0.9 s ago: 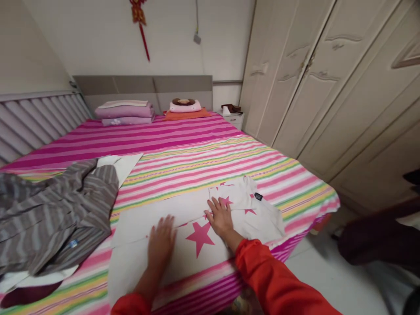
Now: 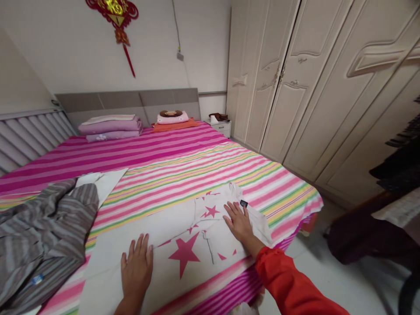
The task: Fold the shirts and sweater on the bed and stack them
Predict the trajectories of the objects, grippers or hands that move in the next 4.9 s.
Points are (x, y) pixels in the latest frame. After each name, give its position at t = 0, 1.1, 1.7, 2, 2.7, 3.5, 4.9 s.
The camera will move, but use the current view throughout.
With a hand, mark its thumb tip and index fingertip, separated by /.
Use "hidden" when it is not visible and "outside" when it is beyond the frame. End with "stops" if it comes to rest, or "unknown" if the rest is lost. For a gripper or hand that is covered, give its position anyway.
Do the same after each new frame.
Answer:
left hand: (149, 249)/(147, 236) (190, 243)/(194, 231) (198, 232)/(203, 230) (203, 231)/(202, 229) (206, 229)/(204, 217) (118, 265)/(117, 252) (221, 224)/(216, 211)
right hand: (225, 216)/(224, 206) (216, 250)/(211, 238) (222, 263)/(212, 258) (216, 238)/(213, 224) (216, 240)/(213, 225) (217, 240)/(216, 224) (248, 213)/(253, 205)

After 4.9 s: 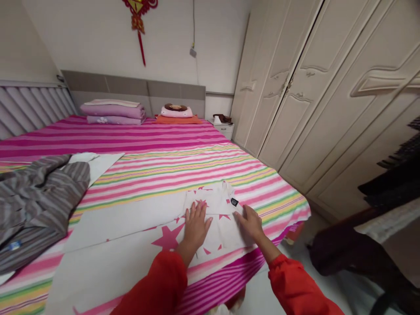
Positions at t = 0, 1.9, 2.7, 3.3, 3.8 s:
white shirt with pink stars: (167, 241) (143, 243) (140, 241) (139, 237) (139, 237)
left hand: (209, 217)/(206, 205) (190, 210)/(186, 201) (169, 201)/(157, 193) (202, 197)/(200, 189) (201, 207)/(202, 200)
right hand: (237, 211)/(243, 204) (174, 287)/(172, 264) (189, 234)/(188, 217) stops

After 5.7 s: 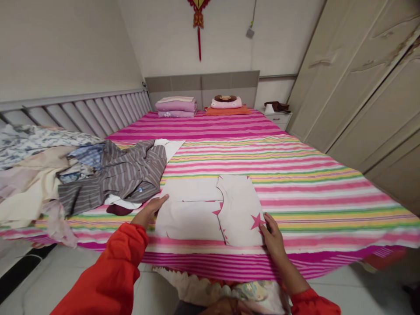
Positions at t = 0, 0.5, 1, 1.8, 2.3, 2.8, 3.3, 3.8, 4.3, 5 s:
white shirt with pink stars: (210, 210) (219, 207) (236, 208) stops
left hand: (172, 192)/(168, 199) (188, 177)/(188, 181) (259, 193)/(253, 187) (241, 232)/(250, 227) (242, 233)/(252, 230) (228, 193)/(229, 186) (223, 192)/(222, 184) (223, 192)/(222, 184) (229, 190)/(228, 183) (235, 194)/(235, 185)
right hand: (261, 222)/(260, 215) (261, 222)/(259, 214) (263, 221)/(260, 215) (247, 194)/(254, 197) (251, 192)/(253, 194) (236, 196)/(234, 185) (245, 183)/(248, 177) (244, 181)/(245, 175) (241, 188)/(241, 181) (242, 188)/(241, 181)

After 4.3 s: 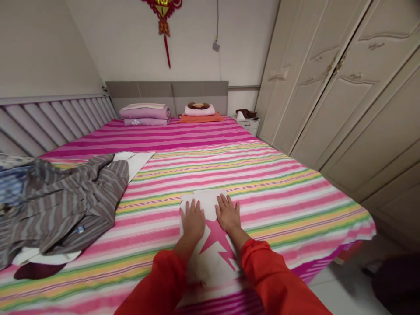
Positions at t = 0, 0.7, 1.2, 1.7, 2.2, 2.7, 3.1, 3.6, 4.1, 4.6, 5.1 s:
left hand: (204, 209)/(203, 200) (211, 213)/(211, 201) (243, 270)/(246, 252) (248, 276)/(248, 266) (192, 270)/(201, 252) (182, 274)/(195, 245) (182, 277)/(193, 248) (209, 245)/(212, 229) (196, 231)/(199, 218) (193, 206)/(195, 197) (193, 203)/(194, 196)
right hand: (217, 204)/(217, 196) (218, 204)/(218, 196) (217, 206)/(218, 196) (216, 207)/(216, 197) (222, 246)/(224, 225) (231, 260)/(216, 237) (252, 264)/(233, 239) (216, 250)/(212, 230) (214, 239)/(209, 222) (177, 261)/(173, 238) outside/(174, 310)

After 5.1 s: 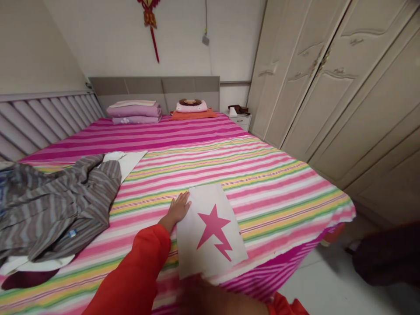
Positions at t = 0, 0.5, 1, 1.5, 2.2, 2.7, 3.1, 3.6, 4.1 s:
white shirt with pink stars: (208, 226) (208, 226) (208, 226) (208, 226) (208, 226) (248, 232) (271, 165) (266, 188) (269, 188)
left hand: (188, 200)/(189, 193) (193, 205)/(193, 196) (194, 204)/(193, 194) (220, 252)/(224, 235) (192, 224)/(189, 223) (222, 224)/(225, 212) (252, 162)/(249, 156) (202, 214)/(204, 208) (200, 218)/(203, 211)
right hand: outside/(174, 303) (197, 199)/(198, 191) (204, 212)/(209, 199) (226, 254)/(224, 235) (229, 237)/(230, 232) (285, 228)/(272, 218) (301, 167)/(291, 158) (292, 196)/(289, 190) (253, 193)/(257, 190)

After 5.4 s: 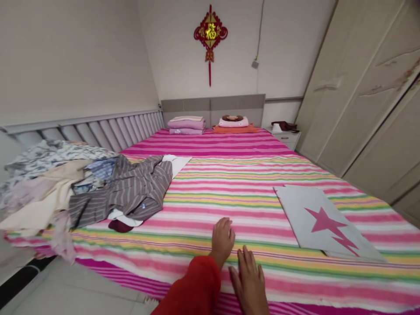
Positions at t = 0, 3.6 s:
gray striped shirt: (130, 188) (173, 263)
right hand: (234, 267)/(237, 249) (250, 244)/(251, 243)

